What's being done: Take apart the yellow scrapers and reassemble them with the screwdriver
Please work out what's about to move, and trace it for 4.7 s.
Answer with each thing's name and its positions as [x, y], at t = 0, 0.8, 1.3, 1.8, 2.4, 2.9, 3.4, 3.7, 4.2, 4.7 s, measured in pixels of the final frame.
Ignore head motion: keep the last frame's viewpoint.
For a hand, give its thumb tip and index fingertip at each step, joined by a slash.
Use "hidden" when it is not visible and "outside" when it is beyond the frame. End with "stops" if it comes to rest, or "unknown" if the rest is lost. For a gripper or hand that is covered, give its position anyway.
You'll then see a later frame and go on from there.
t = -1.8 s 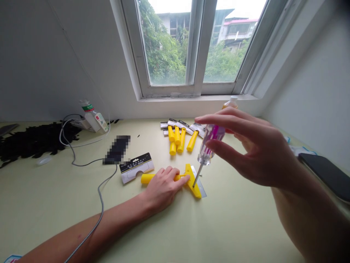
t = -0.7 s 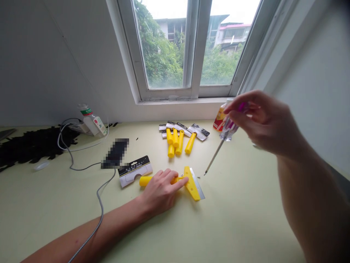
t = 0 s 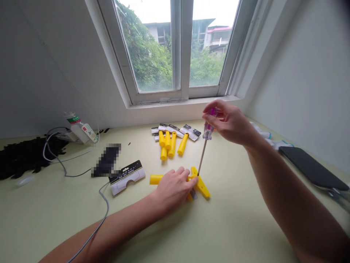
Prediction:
screwdriver with clear purple handle: [207, 135] [204, 150] [199, 177] [202, 180] hidden hidden hidden hidden hidden hidden
long yellow scraper: [172, 181] [146, 210] [150, 207] stops
yellow clamp plate: [201, 184] [201, 184] [182, 185] [181, 186] [194, 170] [198, 169] [198, 169] [198, 170] [189, 178] [189, 178]
steel scraper blade: [193, 193] [188, 186] stops
left hand: [187, 186]/[196, 181] [158, 187]/[162, 177] [175, 192]/[175, 189] [173, 182]/[174, 182] [182, 210]/[182, 203] [173, 199]/[179, 190] [170, 206]/[179, 198] [171, 209]/[180, 190] [216, 133]/[219, 121] outside
right hand: [203, 117]/[204, 115] [187, 156]/[184, 155] [185, 192]/[177, 175] [186, 206]/[179, 178] [201, 186]/[190, 163] [199, 180]/[193, 163] [193, 178]/[192, 163] [194, 179]/[192, 163] unknown

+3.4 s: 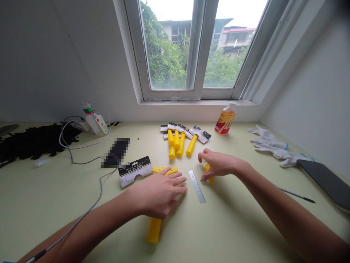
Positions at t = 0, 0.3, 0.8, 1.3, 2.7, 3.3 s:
left hand: [178, 206]/[187, 198] [179, 209]/[189, 191] [241, 137]/[243, 125] outside/[31, 67] [176, 119]/[182, 108] [164, 187]/[164, 188]

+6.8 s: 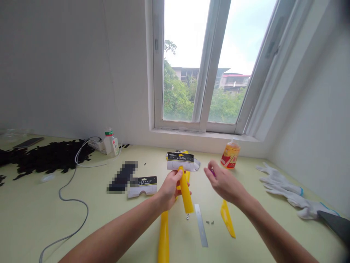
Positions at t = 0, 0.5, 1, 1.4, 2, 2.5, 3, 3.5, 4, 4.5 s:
short yellow scraper: [184, 186] [181, 190] [184, 192] [187, 191] [195, 181] [218, 170] [221, 180] [216, 179] [216, 183] hidden
black and white cardboard sleeve: [180, 161] [190, 168] [201, 179] [201, 177] [202, 185] [202, 193] [208, 200] [202, 191] [193, 192] [148, 184]
left hand: [183, 170]/[187, 173] [186, 169]/[190, 183] [195, 176]/[193, 180] [197, 177]/[197, 173] [196, 181]/[197, 169] [196, 197]/[200, 175] [196, 210]/[207, 181] [191, 199]/[202, 179] [179, 198]/[192, 193] [136, 197]/[145, 174]
right hand: [208, 171]/[208, 174] [219, 175]/[223, 180] [210, 170]/[209, 174] [211, 172]/[212, 176] [220, 166]/[222, 169] [239, 156]/[238, 157] [246, 165]/[247, 162] [245, 167]/[245, 165] [252, 170]/[253, 165] unknown

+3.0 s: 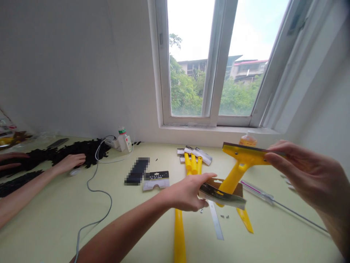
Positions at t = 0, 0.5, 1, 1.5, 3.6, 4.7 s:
short yellow scraper: [236, 174] [231, 172] [231, 176] hidden [224, 165] [189, 172]
black and white cardboard sleeve: [222, 194] [214, 185] [206, 186] [159, 179] [163, 167] [163, 167]
left hand: [210, 203]/[220, 175] [204, 192]/[215, 173] [192, 191]/[205, 187] [150, 190]/[157, 169] [211, 148]/[212, 138] [205, 172]/[201, 175]
right hand: [265, 158]/[266, 156] [263, 160]/[264, 158] [272, 163]/[273, 158] unknown

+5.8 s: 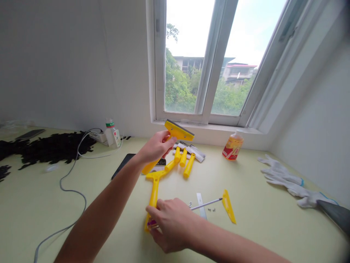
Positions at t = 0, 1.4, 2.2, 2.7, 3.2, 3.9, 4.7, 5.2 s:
screwdriver with clear purple handle: [178, 213] [220, 194] [211, 187] [224, 188] [235, 196] [238, 192] [259, 171] [248, 179]
yellow clamp plate: [229, 206] [229, 206] [229, 206] [229, 206] [229, 206] [229, 206] [230, 198] [230, 198]
steel scraper blade: [202, 209] [202, 207] [201, 205] [199, 201] [193, 193] stops
short yellow scraper: [165, 146] [182, 153] [176, 148] [177, 147] [180, 149] [180, 151] [182, 189] [180, 221]
small metal screw: [209, 210] [209, 210] [209, 210] [209, 210] [212, 214] [208, 196] stops
pair of small metal nuts: [190, 205] [190, 204] [179, 196] stops
left hand: [178, 139]/[177, 142] [198, 148]/[196, 152] [191, 142]/[190, 145] [192, 143]/[190, 145] [194, 146]/[194, 148] [196, 148]/[196, 148] [198, 203]/[189, 197] [194, 233]/[191, 226]
right hand: [154, 236]/[154, 221] [194, 204]/[200, 196] [187, 203]/[195, 192] [199, 200]/[204, 192] [213, 215]/[218, 200] [214, 205]/[220, 194] [224, 172]/[236, 174] [244, 150]/[250, 164]

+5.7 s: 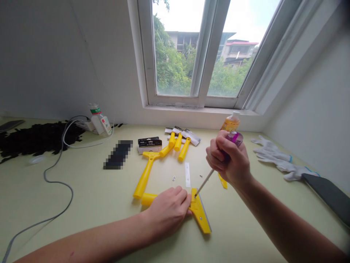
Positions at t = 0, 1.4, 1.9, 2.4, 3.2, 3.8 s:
right hand: [217, 138]/[225, 149] [219, 147]/[215, 147] [213, 142]/[219, 142] [216, 145]/[219, 142] [216, 147]/[216, 139] [219, 152]/[218, 147]

